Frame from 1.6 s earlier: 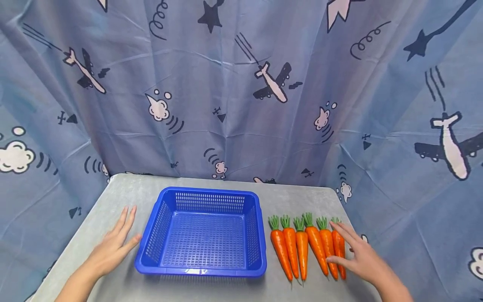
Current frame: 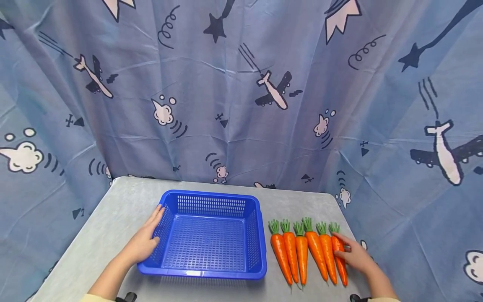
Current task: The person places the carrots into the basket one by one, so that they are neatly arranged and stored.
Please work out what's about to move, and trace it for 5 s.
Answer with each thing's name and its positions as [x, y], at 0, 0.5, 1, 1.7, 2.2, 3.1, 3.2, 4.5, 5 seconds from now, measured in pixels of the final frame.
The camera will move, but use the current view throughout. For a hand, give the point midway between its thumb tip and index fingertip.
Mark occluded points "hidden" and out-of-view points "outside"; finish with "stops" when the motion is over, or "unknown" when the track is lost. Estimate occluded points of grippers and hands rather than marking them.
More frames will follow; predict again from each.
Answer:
orange carrot with green top: [339, 253] [340, 245] [328, 236] [311, 230] [298, 225] [274, 220] [272, 220] [231, 214] [213, 215]
right hand: [340, 241] [344, 233] [333, 223] [317, 217] [304, 211] [280, 206] [279, 206] [238, 199] [220, 201]

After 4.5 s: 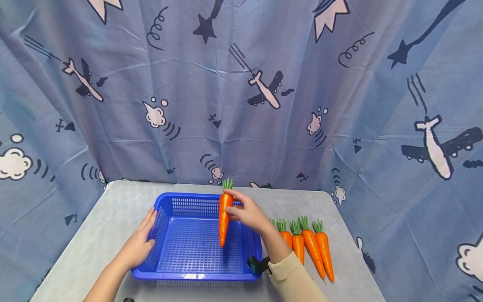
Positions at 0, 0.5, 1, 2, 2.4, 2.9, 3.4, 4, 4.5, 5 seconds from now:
orange carrot with green top: [225, 215] [207, 216] [190, 220] [169, 236] [166, 240] stops
right hand: [232, 199] [214, 202] [196, 208] [176, 225] [173, 229] [175, 230] [180, 221] [189, 215] [203, 217] [223, 217]

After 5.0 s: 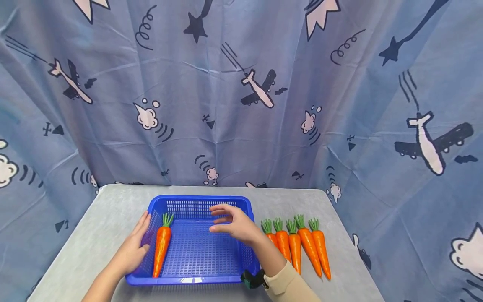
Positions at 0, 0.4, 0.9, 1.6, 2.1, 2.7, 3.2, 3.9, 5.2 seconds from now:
orange carrot with green top: [320, 249] [320, 249] [320, 249] [320, 249] [320, 249] [320, 249] [320, 249] [321, 248] [314, 231]
right hand: [218, 219] [232, 217] [251, 216] [269, 218] [284, 221] [307, 223] [323, 225] [325, 236] [322, 218]

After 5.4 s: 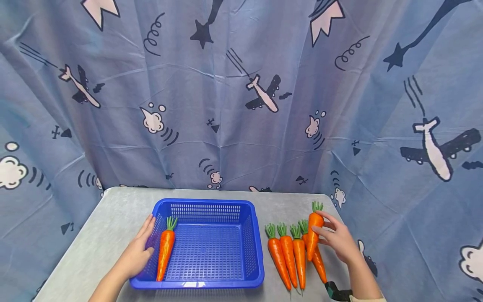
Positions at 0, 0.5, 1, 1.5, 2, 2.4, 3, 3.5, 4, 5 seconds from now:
orange carrot with green top: [314, 232] [298, 227] [284, 223] [271, 220] [254, 218] [241, 219] [220, 217] [208, 221] [196, 228] [180, 245]
right hand: [321, 218] [305, 212] [291, 209] [278, 206] [262, 203] [248, 204] [227, 203] [214, 208] [201, 216] [186, 234]

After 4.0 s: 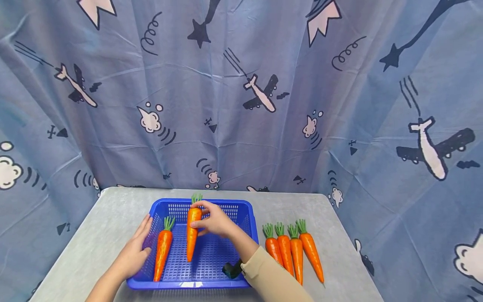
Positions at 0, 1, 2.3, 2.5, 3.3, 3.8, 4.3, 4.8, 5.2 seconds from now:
orange carrot with green top: [193, 228] [177, 245] [178, 250] stops
right hand: [199, 216] [184, 234] [194, 219] [197, 216] [216, 211] [232, 212] [251, 210] [266, 210] [277, 212]

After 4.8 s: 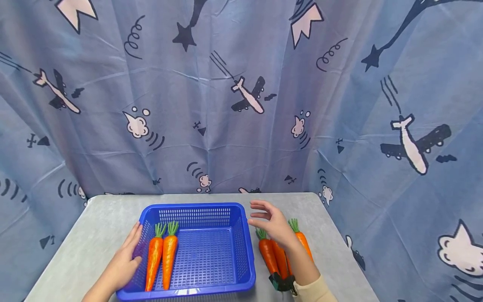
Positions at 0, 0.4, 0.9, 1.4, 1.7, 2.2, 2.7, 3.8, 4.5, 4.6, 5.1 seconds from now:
orange carrot with green top: [305, 247] [305, 247] [305, 247] [305, 247] [305, 247] [301, 250] [301, 248] [292, 227] [277, 223] [273, 222] [259, 221]
right hand: [258, 211] [268, 213] [287, 218] [302, 224] [307, 232] [304, 239] [306, 237] [303, 213] [288, 209] [285, 208] [272, 207]

